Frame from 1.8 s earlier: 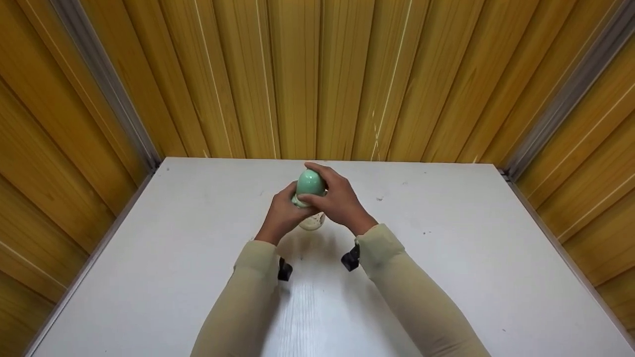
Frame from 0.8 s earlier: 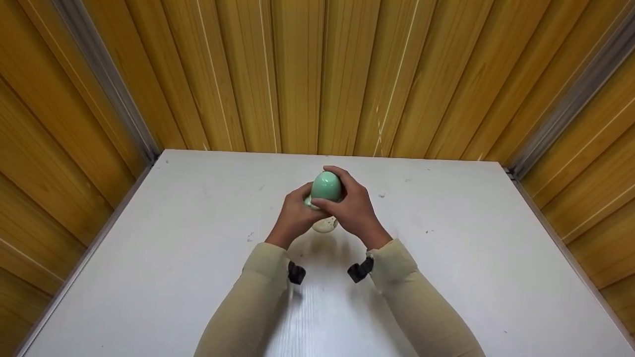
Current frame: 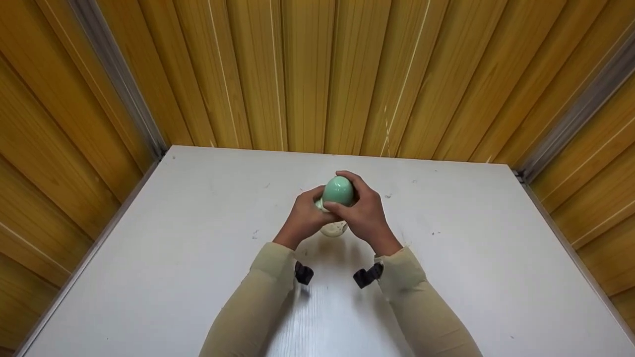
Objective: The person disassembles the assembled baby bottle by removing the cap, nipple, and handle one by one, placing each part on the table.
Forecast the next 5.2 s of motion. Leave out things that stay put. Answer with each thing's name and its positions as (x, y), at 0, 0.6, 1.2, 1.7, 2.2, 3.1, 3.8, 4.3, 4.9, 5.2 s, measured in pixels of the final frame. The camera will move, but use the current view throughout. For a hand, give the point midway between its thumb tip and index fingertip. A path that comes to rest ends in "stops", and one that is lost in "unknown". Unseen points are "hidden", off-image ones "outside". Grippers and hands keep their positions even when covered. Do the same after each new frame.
baby bottle with yellow collar and green handles: (334, 222) (337, 226) (338, 228) (339, 232) (339, 233) (341, 237) (343, 238) (342, 236) (339, 232) (337, 231)
green dome bottle cap: (338, 192) (341, 197) (343, 200) (342, 203) (343, 206) (343, 210) (346, 209) (350, 206) (365, 197) (375, 194)
left hand: (351, 204) (354, 209) (355, 213) (355, 216) (356, 219) (356, 225) (357, 229) (356, 229) (352, 224) (351, 222)
right hand: (335, 191) (337, 196) (339, 200) (339, 204) (340, 208) (341, 213) (347, 210) (353, 203) (370, 193) (379, 188)

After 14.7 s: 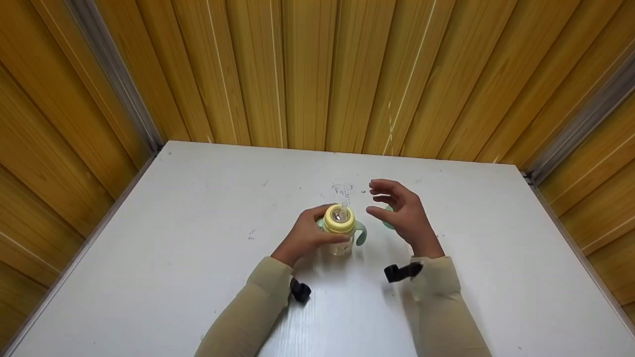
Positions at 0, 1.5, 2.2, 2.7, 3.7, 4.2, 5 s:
right hand: (374, 199) (357, 212) (352, 215) (348, 216) (341, 223) (342, 223) (346, 221)

